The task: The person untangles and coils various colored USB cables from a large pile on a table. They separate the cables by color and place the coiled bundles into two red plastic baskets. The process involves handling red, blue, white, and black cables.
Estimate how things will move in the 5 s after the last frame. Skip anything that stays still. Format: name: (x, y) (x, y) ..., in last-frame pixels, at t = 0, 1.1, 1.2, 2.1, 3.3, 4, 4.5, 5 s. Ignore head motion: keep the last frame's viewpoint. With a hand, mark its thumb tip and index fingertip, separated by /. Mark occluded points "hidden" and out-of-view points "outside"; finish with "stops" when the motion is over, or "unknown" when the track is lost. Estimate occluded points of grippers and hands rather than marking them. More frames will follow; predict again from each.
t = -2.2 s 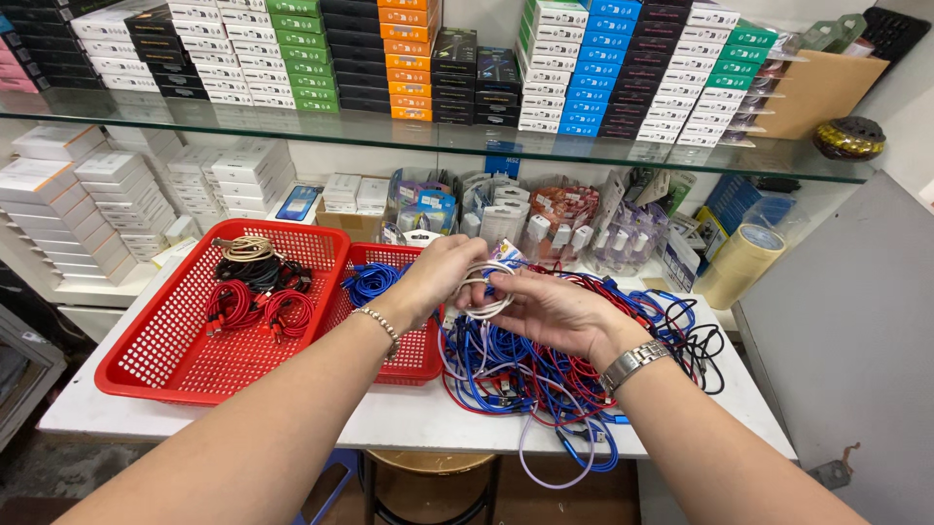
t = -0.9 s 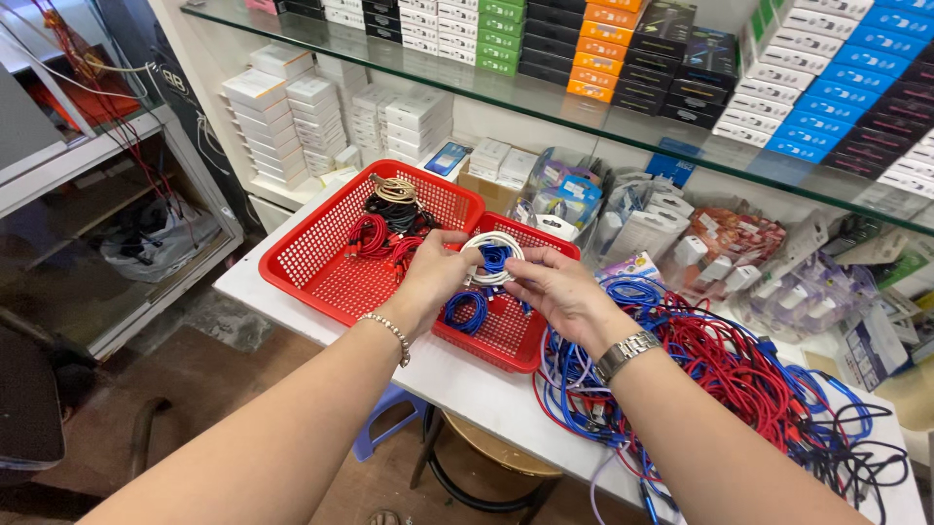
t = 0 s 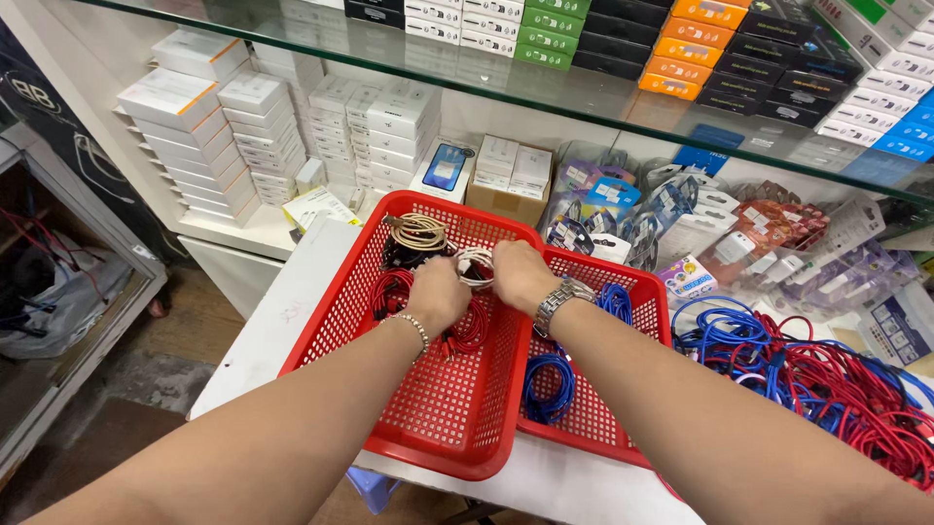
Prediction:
white coiled USB cable: (474, 267) (500, 279) stops
black USB cable: outside outside outside outside outside (835, 287) outside (836, 302)
left hand: (459, 283)/(457, 266) (639, 312)/(640, 308) (676, 326)/(674, 321) (758, 347)/(735, 347) (778, 299)/(781, 314) (818, 338)/(791, 293) (720, 359)/(700, 307) (881, 350)/(872, 371)
right hand: (504, 275)/(503, 270) (644, 317)/(631, 317) (679, 329)/(661, 326) (834, 365)/(819, 355) outside (810, 313)/(791, 330) outside outside

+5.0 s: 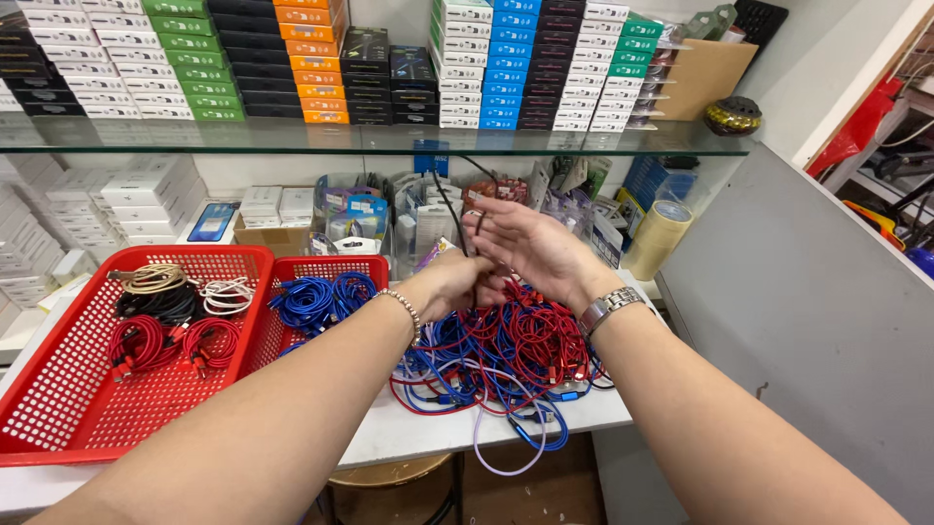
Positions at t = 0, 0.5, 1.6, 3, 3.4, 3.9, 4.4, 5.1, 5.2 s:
black USB cable: (464, 233) (415, 176) (473, 243) (425, 258) (379, 249) (383, 238) (410, 230) (527, 231) (492, 243)
left hand: (491, 256)/(497, 272) (427, 158)/(446, 161) (495, 254)/(497, 269) (464, 271)/(454, 280) (374, 228)/(370, 242) (339, 227)/(344, 249) (441, 214)/(462, 221) (375, 230)/(385, 233) (380, 224)/(394, 226)
right hand: (505, 216)/(487, 206) (565, 277)/(560, 295) (498, 177)/(471, 195) (473, 250)/(466, 266) (485, 278)/(473, 264) (591, 229)/(583, 232) (655, 340)/(631, 365) (590, 226)/(602, 243) (573, 243)/(605, 242)

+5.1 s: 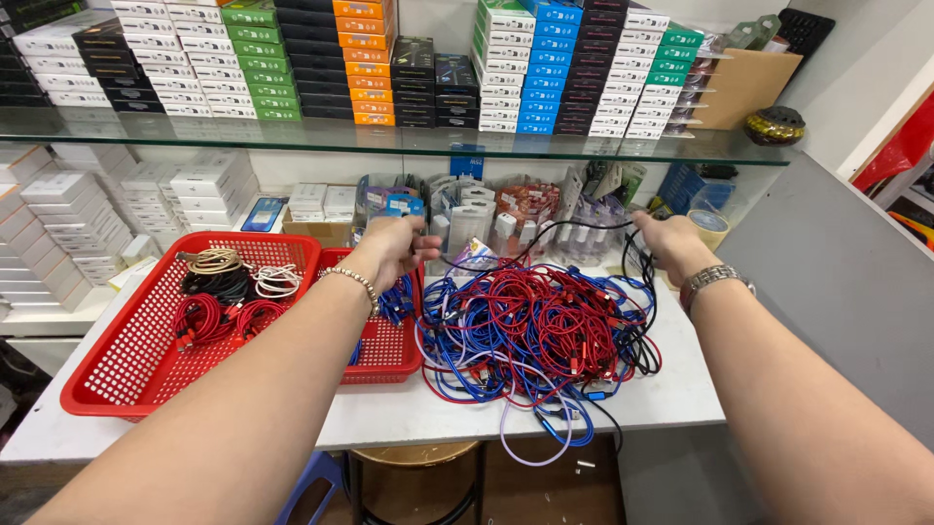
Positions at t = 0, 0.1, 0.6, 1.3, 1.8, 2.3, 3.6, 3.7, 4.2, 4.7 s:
black USB cable: (562, 226) (528, 235) (475, 193) (394, 228) (451, 179) (438, 227) (486, 189) (490, 188) (479, 177) (495, 166)
left hand: (417, 220)/(426, 224) (423, 214)/(435, 217) (440, 234)/(448, 250) (384, 186)/(395, 174) (418, 175)/(449, 182) (428, 216)/(425, 225) (452, 183)/(463, 193) (455, 179)/(467, 187) (437, 196)/(447, 200) (385, 169)/(392, 167)
right hand: (626, 222)/(637, 239) (608, 238)/(641, 238) (504, 190)/(500, 194) (443, 287)/(439, 305) (467, 177)/(461, 197) (463, 232)/(453, 248) (538, 213)/(520, 217) (540, 237)/(524, 231) (529, 171)/(525, 151) (608, 175)/(619, 174)

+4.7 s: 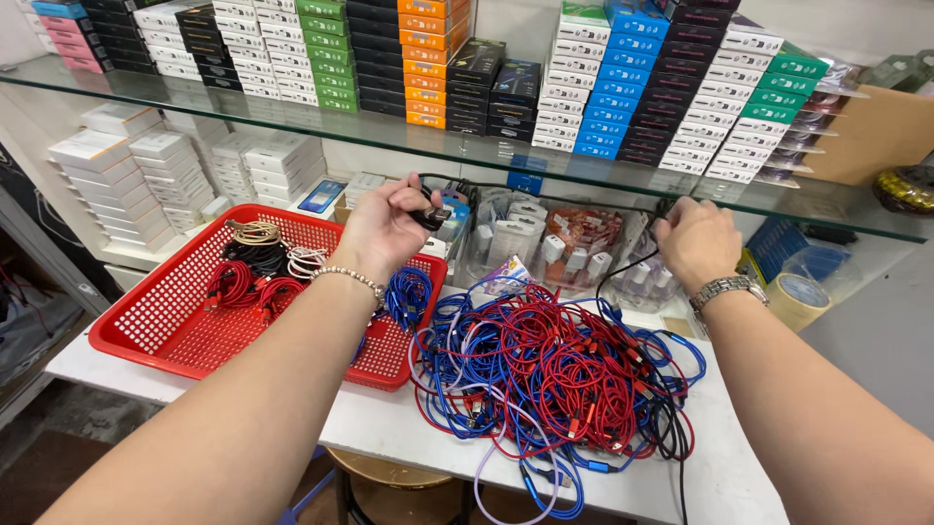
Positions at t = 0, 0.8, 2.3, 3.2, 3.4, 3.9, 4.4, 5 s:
black USB cable: (525, 194) (534, 200) (460, 200) (476, 168) (464, 206) (456, 220) (417, 242) (468, 263)
left hand: (407, 180)/(413, 179) (491, 223)/(504, 231) (452, 156)/(465, 159) (471, 194)/(472, 217) (496, 231)/(484, 250) (483, 233)/(461, 233) (399, 219)/(408, 223) (471, 232)/(491, 249)
right hand: (658, 225)/(673, 225) (547, 189)/(529, 205) (495, 277)/(481, 282) (536, 184)/(526, 198) (477, 174)/(453, 179) (475, 212)/(465, 227) (541, 287)/(546, 275) (512, 233)/(493, 232)

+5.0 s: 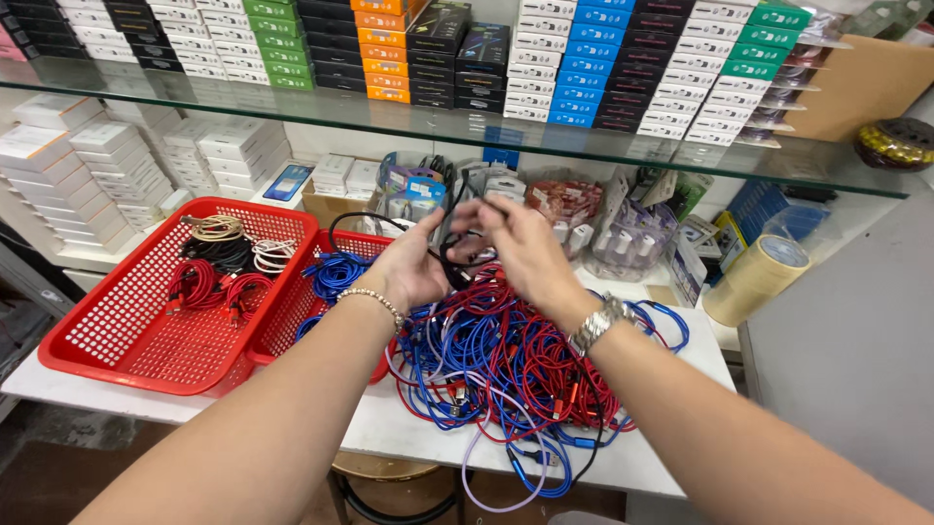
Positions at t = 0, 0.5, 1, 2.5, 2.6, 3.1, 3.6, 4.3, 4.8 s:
black USB cable: (438, 245) (420, 240) (439, 260) (393, 282) (379, 296) (360, 279) (314, 230) (366, 238) (396, 314)
left hand: (441, 211)/(463, 228) (447, 232)/(466, 247) (453, 253)/(460, 260) (380, 266)/(380, 292) (376, 272)/(377, 298) (347, 228)/(356, 249) (339, 222)/(344, 233) (354, 202)/(378, 195) (423, 295)/(421, 330)
right hand: (479, 211)/(460, 212) (530, 271)/(544, 265) (574, 149)/(574, 121) (648, 197)/(633, 207) (638, 222)/(644, 213) (439, 246)/(427, 261) (391, 321)/(386, 348) (401, 322)/(383, 333) (462, 277)/(465, 278)

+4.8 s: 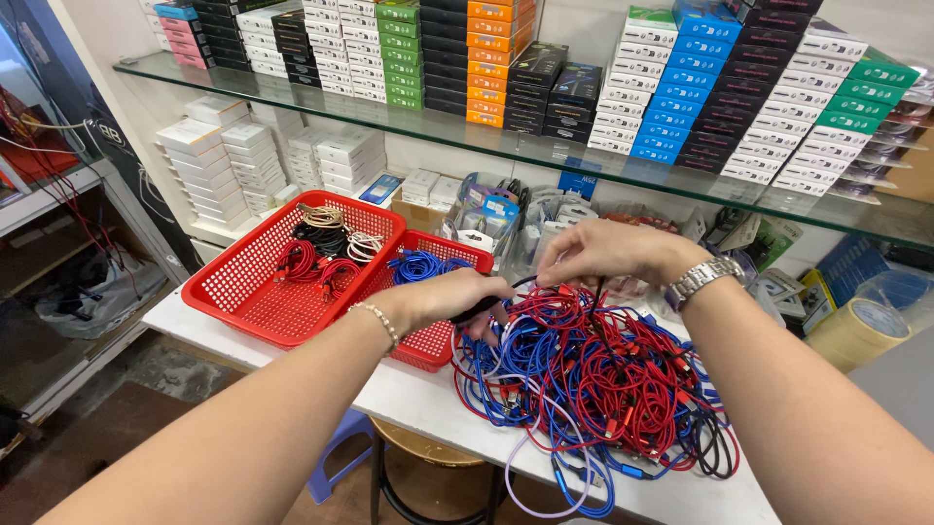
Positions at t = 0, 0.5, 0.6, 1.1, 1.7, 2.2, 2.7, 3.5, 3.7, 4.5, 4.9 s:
black USB cable: (479, 306) (482, 237) (462, 231) (510, 288) (471, 266) (455, 176) (484, 285) (486, 278) (486, 279) (505, 264) (511, 259)
left hand: (506, 293)/(497, 326) (465, 191)/(484, 200) (462, 197)/(482, 202) (508, 250)/(521, 282) (489, 273)/(471, 291) (428, 144)/(447, 140) (505, 249)/(498, 295) (503, 244)/(505, 271) (499, 246)/(493, 270) (484, 269)/(468, 256) (502, 262)/(502, 275)
right hand: (544, 283)/(545, 286) (529, 288)/(523, 299) (490, 312)/(477, 327) (557, 260)/(554, 274) (517, 283)/(509, 286) (548, 257)/(537, 269) (556, 258)/(553, 266) (502, 256)/(505, 265) (512, 266)/(499, 246) (541, 273)/(547, 273) (521, 251)/(521, 248)

